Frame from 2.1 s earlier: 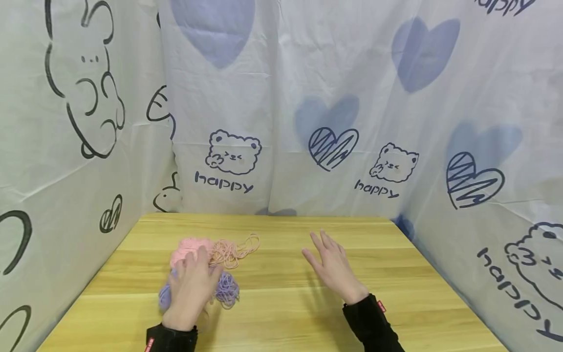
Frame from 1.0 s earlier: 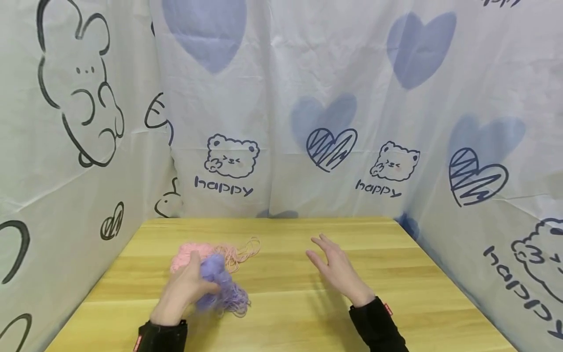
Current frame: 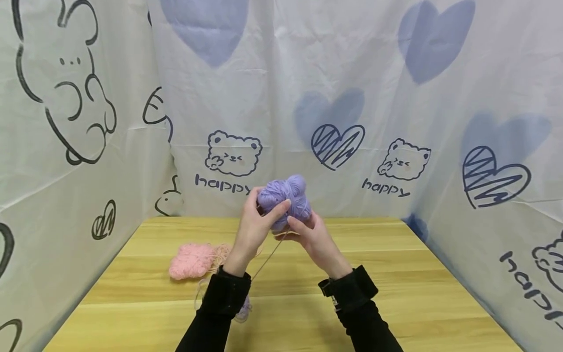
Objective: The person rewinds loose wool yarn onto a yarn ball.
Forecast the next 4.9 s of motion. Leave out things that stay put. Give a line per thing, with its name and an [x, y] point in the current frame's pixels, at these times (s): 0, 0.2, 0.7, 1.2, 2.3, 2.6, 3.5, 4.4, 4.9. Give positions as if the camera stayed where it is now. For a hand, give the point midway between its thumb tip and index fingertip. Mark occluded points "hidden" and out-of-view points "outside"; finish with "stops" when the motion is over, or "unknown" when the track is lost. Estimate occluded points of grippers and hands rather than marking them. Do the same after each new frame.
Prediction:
purple yarn ball: [284, 202] [281, 200] [276, 204] [287, 225] [281, 218] [276, 209] [284, 221] [293, 241] [286, 230]
left hand: [279, 197] [275, 196] [267, 200] [280, 211] [279, 208] [269, 202] [276, 206] [292, 225] [286, 219]
right hand: [283, 212] [283, 221] [287, 233] [299, 241] [297, 232] [284, 242] [299, 246] [310, 227] [309, 225]

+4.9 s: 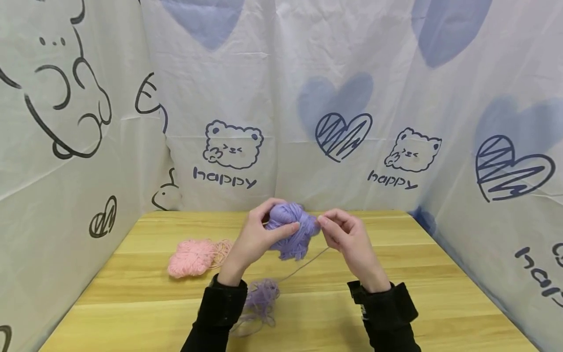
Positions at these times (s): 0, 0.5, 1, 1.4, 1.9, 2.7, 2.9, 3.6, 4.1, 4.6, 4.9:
purple yarn ball: [292, 230] [285, 217] [280, 208] [286, 208] [289, 215] [294, 254] [290, 250] [285, 225] [281, 212] [281, 209] [285, 213]
left hand: [292, 218] [280, 207] [268, 200] [272, 200] [278, 205] [294, 241] [292, 239] [281, 216] [273, 204] stops
right hand: [317, 224] [303, 230] [294, 238] [293, 240] [299, 243] [312, 232] [313, 230] [304, 234] [295, 241] [291, 244] [291, 244]

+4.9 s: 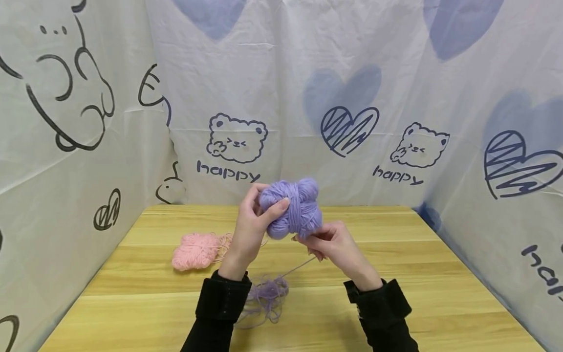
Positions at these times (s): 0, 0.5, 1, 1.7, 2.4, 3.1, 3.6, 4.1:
purple yarn ball: [291, 208] [297, 223] [300, 245] [294, 228] [288, 210] [290, 204] [293, 206] [306, 237]
left hand: [279, 198] [289, 207] [302, 231] [293, 216] [281, 200] [277, 194] [281, 194] [303, 220]
right hand: [297, 240] [310, 245] [313, 233] [318, 222] [302, 232] [302, 236] [305, 239] [325, 245]

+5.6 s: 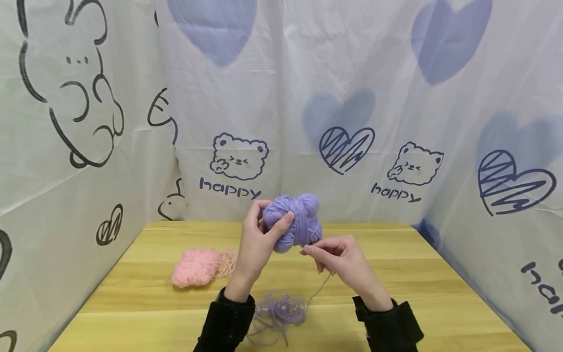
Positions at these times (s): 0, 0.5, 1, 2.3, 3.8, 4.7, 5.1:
purple yarn ball: [293, 222] [294, 220] [301, 241] [295, 234] [298, 233] [302, 259] [299, 258]
left hand: [283, 212] [282, 211] [294, 222] [292, 223] [288, 217] [302, 243] [301, 245]
right hand: [304, 252] [303, 253] [318, 263] [310, 245] [317, 259] [318, 246] [321, 244]

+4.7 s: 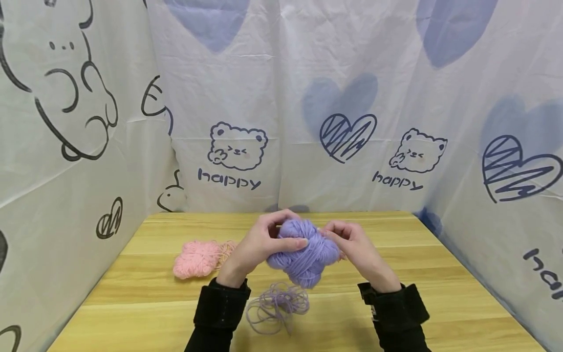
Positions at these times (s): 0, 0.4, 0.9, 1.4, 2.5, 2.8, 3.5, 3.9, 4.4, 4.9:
purple yarn ball: [303, 251] [300, 251] [295, 235] [290, 219] [296, 224] [300, 239] [300, 258] [296, 242] [292, 224] [289, 216]
left hand: [303, 236] [301, 237] [295, 224] [283, 208] [284, 208] [294, 220] [303, 243] [297, 229] [286, 213] [279, 204]
right hand: [319, 239] [322, 236] [319, 235] [309, 242] [304, 257] [315, 263] [317, 242] [317, 235] [305, 243] [301, 249]

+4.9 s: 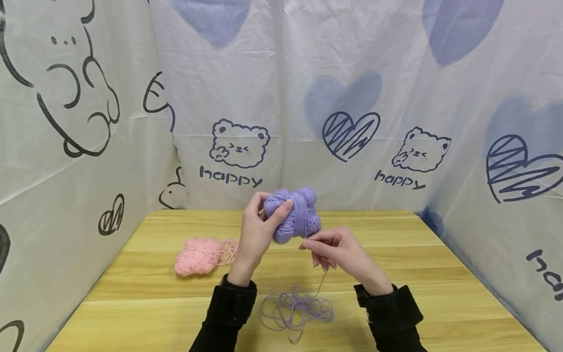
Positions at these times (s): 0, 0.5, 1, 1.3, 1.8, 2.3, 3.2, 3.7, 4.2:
purple yarn ball: [292, 215] [296, 214] [300, 233] [305, 257] [300, 229] [298, 216] [301, 247] [302, 253] [298, 230]
left hand: [282, 203] [283, 202] [292, 215] [308, 240] [294, 217] [284, 204] [301, 237] [304, 245] [297, 224]
right hand: [304, 248] [306, 250] [320, 253] [322, 243] [318, 239] [311, 248] [325, 260] [326, 242] [315, 235]

